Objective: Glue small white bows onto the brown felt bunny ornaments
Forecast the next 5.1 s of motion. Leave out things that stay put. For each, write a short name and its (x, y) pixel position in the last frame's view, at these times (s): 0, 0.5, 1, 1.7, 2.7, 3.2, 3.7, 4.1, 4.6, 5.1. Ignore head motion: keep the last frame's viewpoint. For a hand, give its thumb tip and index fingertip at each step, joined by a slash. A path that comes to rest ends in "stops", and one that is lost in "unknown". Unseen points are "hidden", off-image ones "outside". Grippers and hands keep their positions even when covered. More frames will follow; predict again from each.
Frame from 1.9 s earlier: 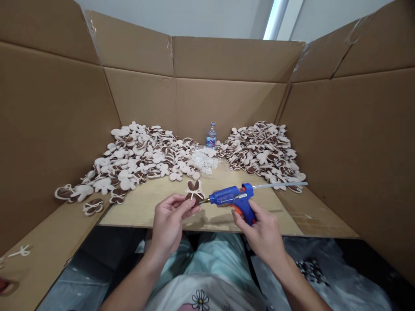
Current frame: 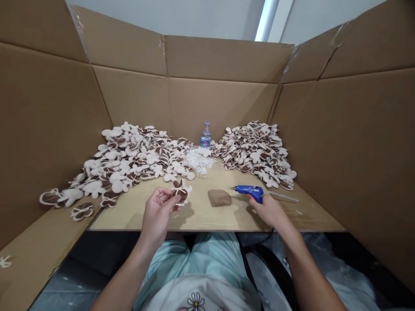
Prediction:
blue hot glue gun: (252, 192) (251, 201) (248, 206) stops
brown felt bunny ornament: (180, 193) (170, 184) (166, 188) (163, 187) (160, 189) (161, 189) (165, 189) (167, 187) (169, 189) (174, 193)
small white bow piece: hidden hidden hidden hidden (184, 191) (183, 194) (184, 195) (178, 199) (176, 203) (191, 206)
left hand: (183, 195)/(171, 196) (173, 188)/(166, 183) (169, 188)/(163, 187) (165, 189)/(157, 190) (161, 188)/(163, 186) (161, 188)/(165, 183) (171, 195)/(171, 182) (178, 201)/(173, 183) (177, 202)/(175, 185) (178, 202)/(181, 190)
right hand: (250, 199)/(256, 207) (249, 208)/(255, 213) (210, 207)/(206, 205) (189, 191)/(184, 191) (190, 191)/(184, 192) (186, 193)/(182, 195) (187, 201)/(182, 201) (190, 206)/(175, 200) (181, 207)/(178, 209) (193, 202)/(193, 200)

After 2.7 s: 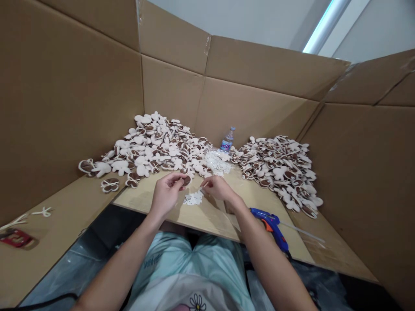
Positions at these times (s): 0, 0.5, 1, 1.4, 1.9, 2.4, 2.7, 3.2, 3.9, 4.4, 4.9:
brown felt bunny ornament: (185, 180) (186, 180) (191, 181) (195, 180) (197, 183) (202, 187) (205, 188) (206, 188) (208, 190) (207, 190) (192, 182)
small white bow piece: (201, 187) (201, 191) (204, 192) (203, 194) (202, 198) (216, 204) (216, 201) (211, 200) (211, 200) (209, 200) hidden
left hand: (186, 179)/(188, 178) (187, 179)/(191, 176) (196, 189)/(197, 176) (205, 196)/(200, 178) (203, 197)/(203, 180) (205, 197)/(209, 186) (212, 203)/(213, 188) (211, 201)/(215, 192) (210, 200)/(217, 196) (208, 198)/(212, 196) (199, 190)/(194, 187)
right hand: (207, 189)/(201, 189) (204, 190)/(199, 191) (207, 199)/(201, 197) (213, 205)/(201, 195) (205, 203)/(202, 204) (218, 201)/(218, 199) (218, 202)/(220, 201) (213, 203)/(215, 202) (212, 203)/(215, 206) (213, 209)/(224, 199) (238, 199)/(234, 204)

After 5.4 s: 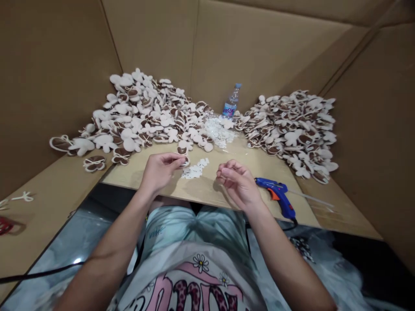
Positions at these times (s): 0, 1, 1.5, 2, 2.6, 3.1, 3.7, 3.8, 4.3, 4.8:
brown felt bunny ornament: (184, 156) (194, 155) (196, 160) (197, 162) (201, 159) (330, 49) hidden hidden hidden hidden
left hand: (190, 158)/(186, 159) (197, 167)/(198, 165) (200, 170)/(199, 167) (203, 180)/(199, 167) (198, 172)/(200, 169) (194, 172)/(191, 166) (236, 208)/(240, 202) (239, 210)/(243, 207) (245, 246)/(253, 251) (257, 264)/(259, 286)
right hand: (222, 170)/(229, 170) (208, 161)/(214, 154) (205, 163)/(209, 153) (210, 164)/(216, 153) (212, 169)/(218, 161) unknown

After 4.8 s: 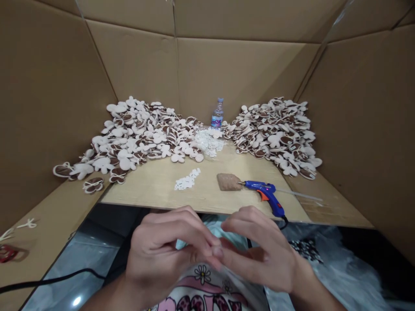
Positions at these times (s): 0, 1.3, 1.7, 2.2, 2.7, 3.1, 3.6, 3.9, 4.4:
left hand: (220, 250)/(219, 265) (221, 276)/(227, 293) (231, 297)/(227, 274) (220, 261)/(214, 249) (215, 262)/(204, 246) (214, 264)/(205, 247) (212, 246)/(206, 241) (207, 249)/(205, 251) (206, 246)/(201, 242)
right hand: (223, 247)/(219, 236) (220, 258)/(219, 243) (221, 257)/(218, 246) (220, 248)/(223, 237) (216, 265)/(220, 236) (219, 254)/(222, 234) (222, 257)/(210, 243) outside/(217, 260) outside/(219, 247)

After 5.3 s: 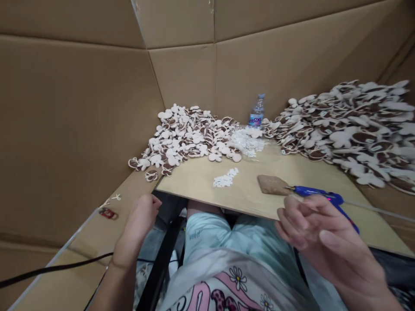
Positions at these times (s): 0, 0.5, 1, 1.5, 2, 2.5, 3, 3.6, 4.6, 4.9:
blue hot glue gun: (324, 198) (324, 198) (324, 198) (323, 195) (340, 171) (302, 185) (295, 192) (310, 195) (324, 204) (319, 193)
brown felt bunny ornament: (152, 175) (152, 175) (151, 170) (152, 156) (233, 175) (255, 195) (270, 205) (275, 204) (275, 210) (256, 195)
left hand: (158, 205)/(159, 211) (141, 211)/(152, 203) (156, 172)/(156, 174) (162, 159)/(152, 154) (234, 175)/(220, 171) (261, 204)/(259, 194) (278, 217)/(280, 212) (278, 213)/(276, 202) (271, 222)/(270, 202) (258, 208)/(256, 190)
right hand: (325, 229)/(305, 206) (323, 224)/(324, 223) (330, 196)/(353, 207) (329, 208)/(334, 214) (340, 188)/(329, 184) (287, 199)/(292, 198) (283, 211)/(279, 199) (283, 209)/(288, 204) (280, 216)/(291, 212) (301, 210)/(306, 201)

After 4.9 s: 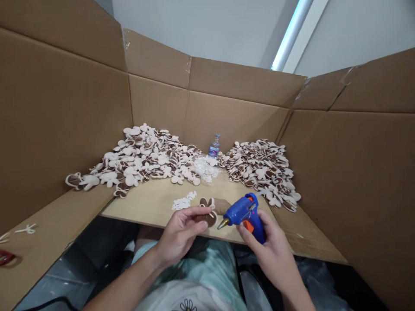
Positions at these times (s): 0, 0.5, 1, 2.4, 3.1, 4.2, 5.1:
blue hot glue gun: (246, 212) (250, 208) (250, 208) (254, 208) hidden (242, 217) (242, 217)
brown felt bunny ornament: (207, 213) (204, 209) (203, 209) (184, 190) (172, 185) (171, 186) (168, 185)
left hand: (209, 225)/(209, 210) (206, 221)/(208, 206) (205, 221)/(207, 207) (188, 197)/(187, 186) (173, 190)/(173, 179) (171, 190)/(172, 180) (169, 189)/(171, 179)
right hand: (237, 225)/(241, 219) (244, 222)/(247, 218) (246, 222)/(249, 214) (252, 214)/(253, 219) (229, 211)/(228, 211) (184, 199)/(179, 200) unknown

